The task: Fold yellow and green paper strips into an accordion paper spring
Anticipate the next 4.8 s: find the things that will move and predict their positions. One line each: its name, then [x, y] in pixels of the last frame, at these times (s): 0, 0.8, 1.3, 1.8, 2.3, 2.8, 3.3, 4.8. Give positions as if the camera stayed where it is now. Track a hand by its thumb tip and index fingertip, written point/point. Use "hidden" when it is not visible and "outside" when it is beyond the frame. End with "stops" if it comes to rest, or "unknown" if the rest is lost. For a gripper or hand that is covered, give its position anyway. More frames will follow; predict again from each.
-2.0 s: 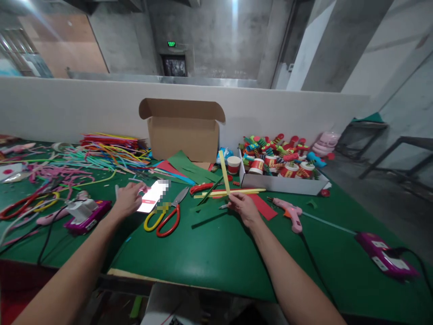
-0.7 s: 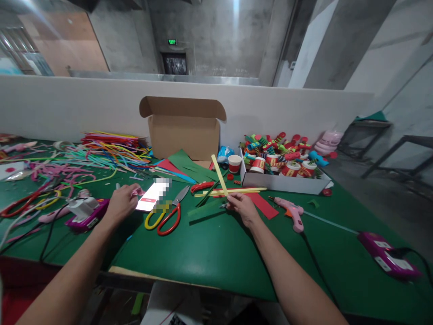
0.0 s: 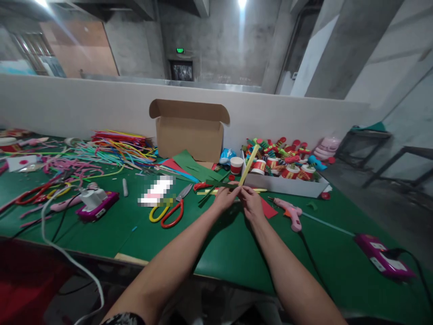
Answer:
joined yellow and green paper strips: [242, 182] [235, 187] [237, 186] [235, 188] [235, 188] [234, 188] [231, 183] [234, 188]
left hand: [241, 186]/[242, 187] [234, 187]/[230, 190] [237, 192]/[230, 193] [236, 191]/[231, 194] [236, 191]/[233, 191] [235, 190]/[233, 192] [231, 185]/[228, 190] [235, 190]/[229, 190]

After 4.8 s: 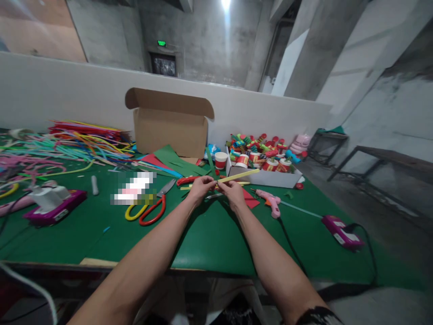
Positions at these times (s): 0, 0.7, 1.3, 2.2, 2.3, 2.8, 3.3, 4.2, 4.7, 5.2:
right hand: [217, 182]/[219, 183] [221, 181]/[223, 184] [226, 178]/[225, 185] [242, 170]/[238, 168] [245, 169]/[240, 168] [253, 170]/[243, 170] [253, 170]/[244, 169] [217, 182]/[217, 183] stops

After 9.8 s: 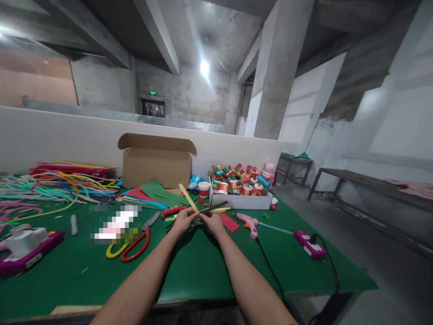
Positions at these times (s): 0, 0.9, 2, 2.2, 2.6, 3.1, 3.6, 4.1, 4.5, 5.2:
joined yellow and green paper strips: [197, 210] [198, 211] [197, 211] [197, 209] [197, 210] [208, 206] [196, 211] stops
left hand: [202, 213]/[195, 218] [202, 213]/[196, 218] [201, 212]/[196, 216] [201, 211]/[197, 215] [201, 213]/[196, 215] [192, 204]/[192, 208] [201, 213]/[197, 214] [201, 213]/[198, 214] [199, 210]/[194, 214] [201, 210]/[197, 213]
right hand: [197, 212]/[197, 215] [198, 213]/[199, 217] [198, 213]/[198, 214] [199, 211]/[199, 212] [198, 212]/[199, 212] [207, 206]/[208, 208] [197, 213]/[198, 211] [197, 214]/[200, 216] [196, 212]/[196, 212] [197, 212]/[197, 214]

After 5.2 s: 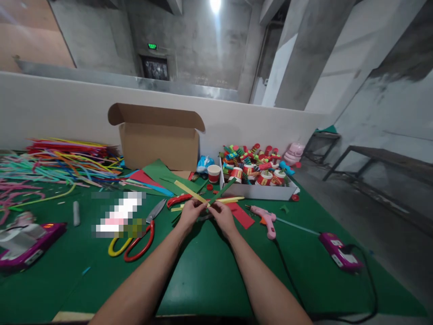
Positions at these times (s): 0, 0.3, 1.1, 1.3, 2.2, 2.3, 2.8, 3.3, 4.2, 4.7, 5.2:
left hand: [211, 204]/[207, 206] [210, 202]/[207, 203] [206, 200]/[201, 201] [205, 199]/[199, 201] [210, 201]/[208, 203] [213, 204]/[210, 204] [213, 206]/[208, 207] [213, 205]/[208, 207] [213, 205]/[210, 206] [213, 204]/[209, 206] [212, 204]/[212, 205]

